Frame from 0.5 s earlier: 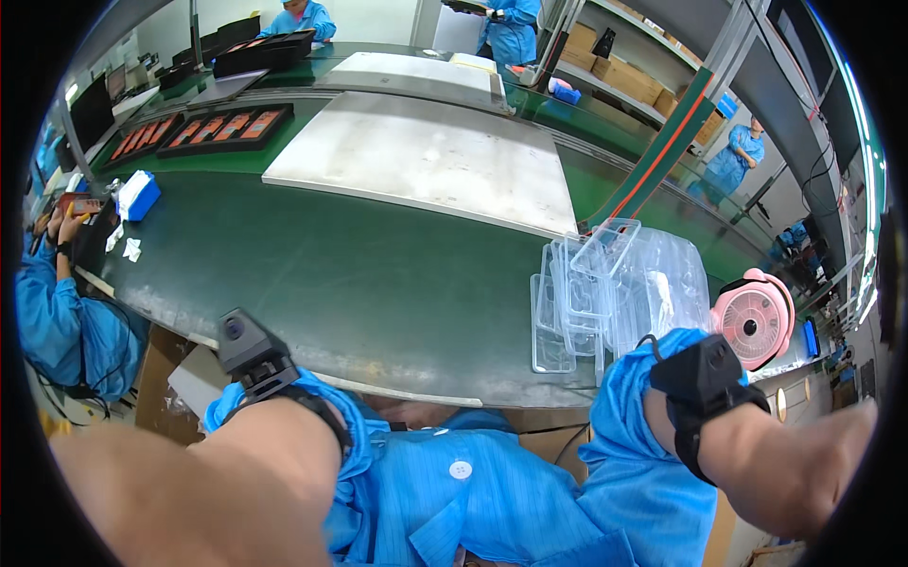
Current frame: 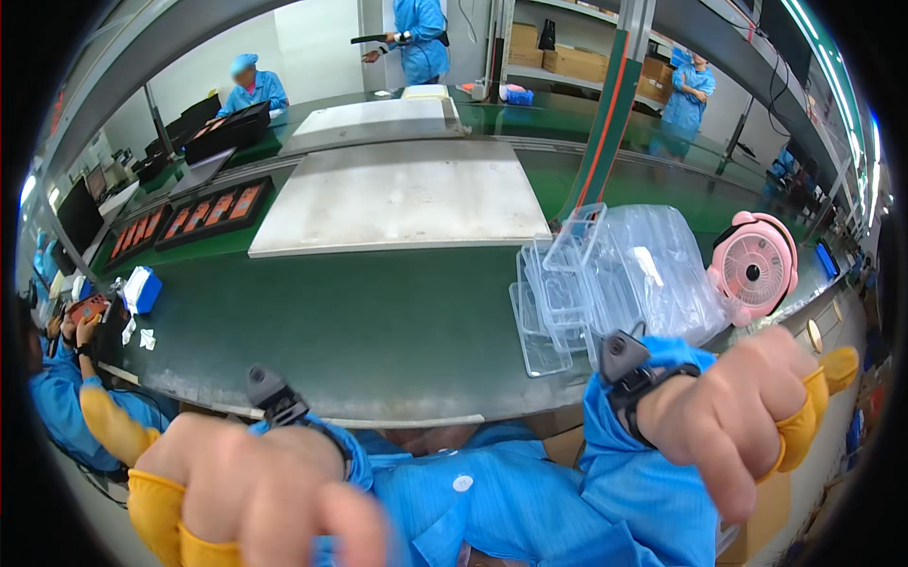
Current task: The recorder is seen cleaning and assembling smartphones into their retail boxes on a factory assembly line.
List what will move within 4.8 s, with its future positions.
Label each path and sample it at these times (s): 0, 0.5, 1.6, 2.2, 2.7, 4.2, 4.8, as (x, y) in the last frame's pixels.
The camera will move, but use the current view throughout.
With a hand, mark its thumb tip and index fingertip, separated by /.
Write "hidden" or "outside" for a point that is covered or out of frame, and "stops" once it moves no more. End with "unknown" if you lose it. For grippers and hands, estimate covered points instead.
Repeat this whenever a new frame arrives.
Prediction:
black foam phone tray: (216, 211) (216, 211) (224, 207) (232, 253) (271, 315) stops
orange smartphone: (245, 203) (245, 203) (260, 197) (253, 273) (325, 323) stops
orange smartphone: (221, 208) (221, 208) (230, 206) (224, 255) (271, 319) stops
clear plastic phone case: hidden hidden hidden hidden hidden (546, 256) (425, 371)
right hand: (813, 403)/(790, 441) (791, 522)/(779, 537) (465, 361)/(469, 351) (457, 355)/(463, 349) (490, 338)/(500, 316) (540, 263)/(544, 256) (457, 366)/(462, 347)

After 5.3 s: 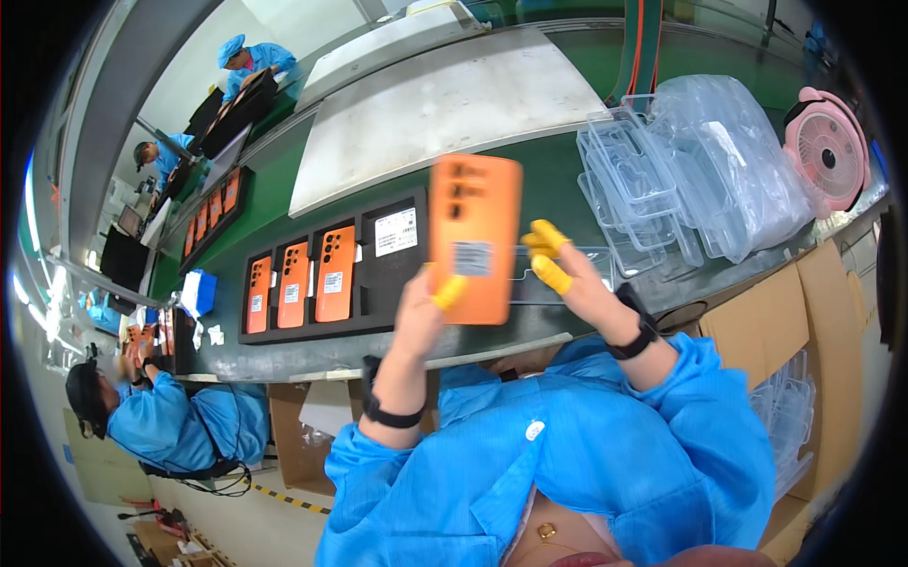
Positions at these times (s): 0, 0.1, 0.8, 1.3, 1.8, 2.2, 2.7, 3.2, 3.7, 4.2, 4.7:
orange smartphone: (474, 238) (532, 243) (533, 283) (509, 279) (499, 288) (498, 289) (497, 290) (507, 265) (398, 263) (386, 249) (386, 249)
clear plastic phone case: (565, 276) (565, 276) (527, 297) (509, 280) (499, 288) (497, 289) (497, 290) (507, 265) (398, 263) (386, 249) (386, 249)
clear plastic phone case: hidden hidden hidden hidden hidden hidden hidden hidden hidden (615, 130) (629, 152)
left hand: (460, 280)/(462, 264) (507, 279)/(503, 261) (513, 329)/(459, 253) (486, 309)/(466, 285) (471, 304)/(452, 289) (466, 294)/(452, 280) (466, 296)/(455, 279) (525, 352)/(513, 305) (390, 319)/(401, 305) (375, 290)/(351, 295) (440, 318)/(415, 298)
right hand: (531, 263)/(531, 234) (537, 239)/(529, 229) (532, 326)/(541, 238) (497, 324)/(536, 227) (514, 307)/(528, 267) (509, 309)/(531, 271) (510, 308)/(531, 273) (506, 293)/(512, 263) (531, 215)/(559, 177) (636, 157)/(645, 148) (645, 160)/(659, 159)

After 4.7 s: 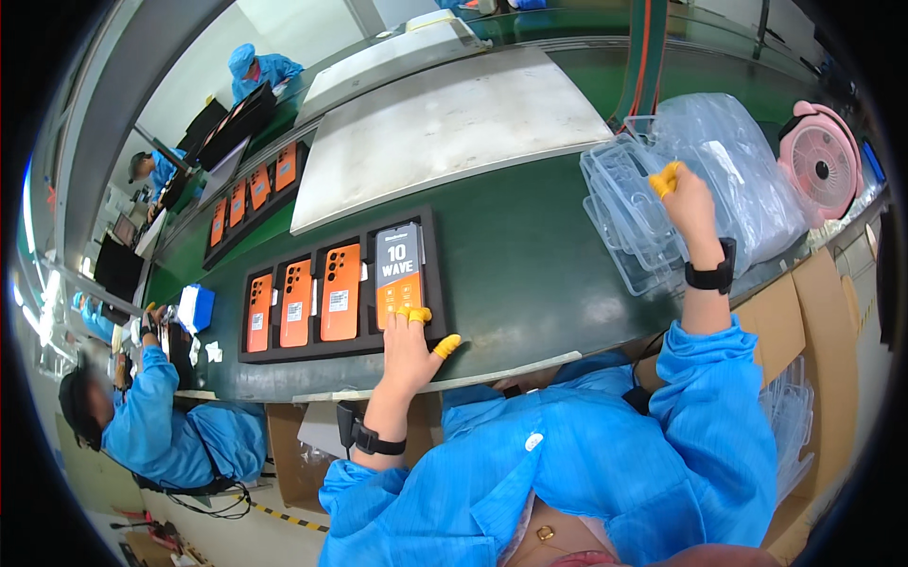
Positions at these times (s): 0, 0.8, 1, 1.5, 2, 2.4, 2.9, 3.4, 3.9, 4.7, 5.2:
orange smartphone: (340, 291) (340, 291) (340, 291) (340, 291) (340, 280) (335, 278) (514, 282) (527, 314) (526, 314) (508, 315) (509, 321)
clear plastic phone case: (638, 173) (616, 183) (536, 227) (548, 320) (528, 314) (526, 313) (521, 313) (521, 329) (520, 314) (504, 315) (504, 322)
left hand: (451, 336)/(426, 316) (461, 313)/(441, 302) (439, 304)/(419, 295) (433, 293)/(413, 284) (356, 299)/(331, 305) (330, 287)/(318, 282) (509, 345)/(484, 276) (505, 358)/(470, 277) (507, 350)/(485, 330) (475, 337)/(461, 323) (478, 339)/(461, 301)
right hand: (653, 181)/(666, 179) (659, 214)/(658, 205) (625, 248)/(616, 245) (567, 307)/(575, 291) (534, 291)/(530, 280) (530, 303)/(533, 272) (536, 296)/(538, 275) (537, 350)/(528, 271) (515, 348)/(542, 260) (513, 339)/(526, 281) (519, 327)/(528, 285)

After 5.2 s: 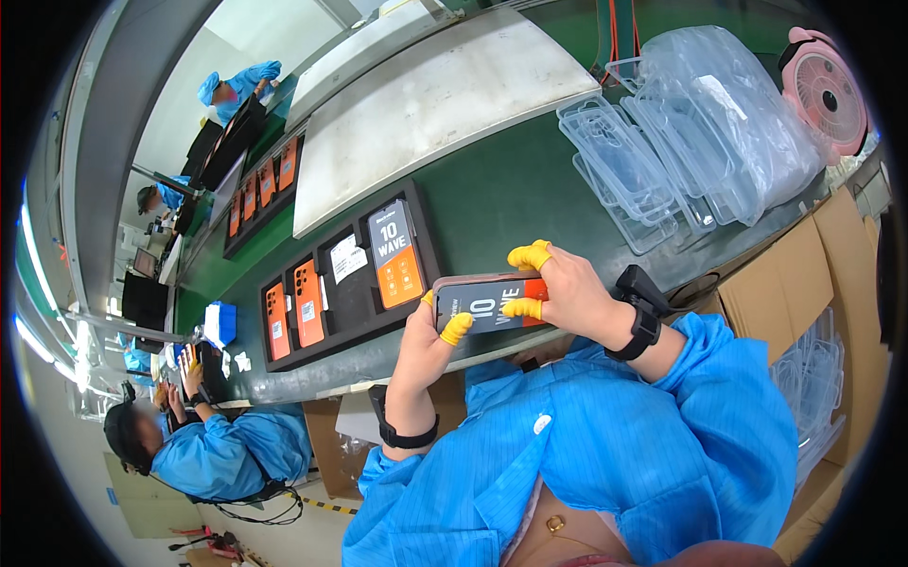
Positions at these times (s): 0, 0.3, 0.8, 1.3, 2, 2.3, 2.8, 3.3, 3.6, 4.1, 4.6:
orange smartphone: (492, 303) (501, 304) (508, 301) (510, 297) (511, 308) (512, 303) (508, 304) (509, 304) stops
clear plastic phone case: (492, 302) (501, 303) (508, 301) (509, 295) (510, 306) (512, 301) (506, 302) (508, 303) stops
left hand: (471, 321)/(453, 284) (468, 317)/(459, 288) (477, 313)/(472, 287) (474, 311)/(467, 284) (479, 320)/(470, 294) (477, 317)/(464, 291) (473, 316)/(465, 289) (474, 317)/(466, 292) (477, 317)/(468, 291) (481, 320)/(470, 296) (479, 320)/(469, 298)
right hand: (513, 304)/(517, 259) (523, 287)/(517, 269) (533, 282)/(522, 273) (537, 277)/(527, 266) (557, 296)/(543, 290) (549, 287)/(546, 256) (535, 296)/(520, 280) (534, 297)/(530, 270) (536, 291)/(527, 275) (558, 286)/(537, 278) (550, 317)/(536, 282)

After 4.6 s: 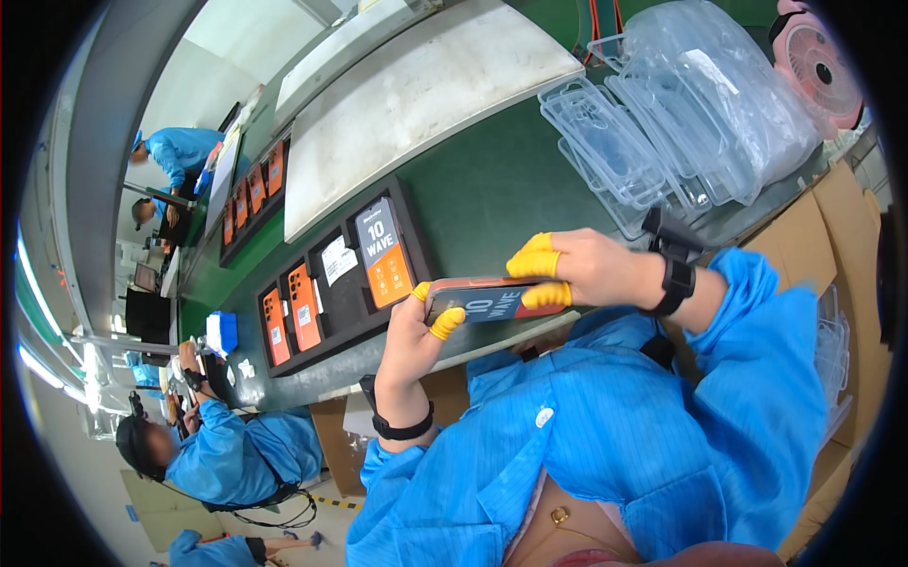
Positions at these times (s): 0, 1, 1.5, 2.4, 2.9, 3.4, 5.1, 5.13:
orange smartphone: (497, 302) (509, 305) (512, 307) (512, 329) (525, 358) (527, 274) (568, 147) (573, 141)
clear plastic phone case: (497, 299) (508, 302) (512, 305) (512, 326) (515, 336) (503, 278) hidden hidden
left hand: (466, 312)/(455, 290) (437, 320)/(453, 298) (449, 318)/(457, 306) (417, 290)/(450, 284) (452, 295)/(474, 307) (537, 341)/(535, 295) unknown
right hand: (537, 306)/(521, 271) (536, 307)/(532, 287) (542, 314)/(544, 292) (544, 334)/(536, 318) (555, 360)/(546, 332) (553, 278)/(538, 224) (596, 134)/(571, 145) (595, 129)/(570, 140)

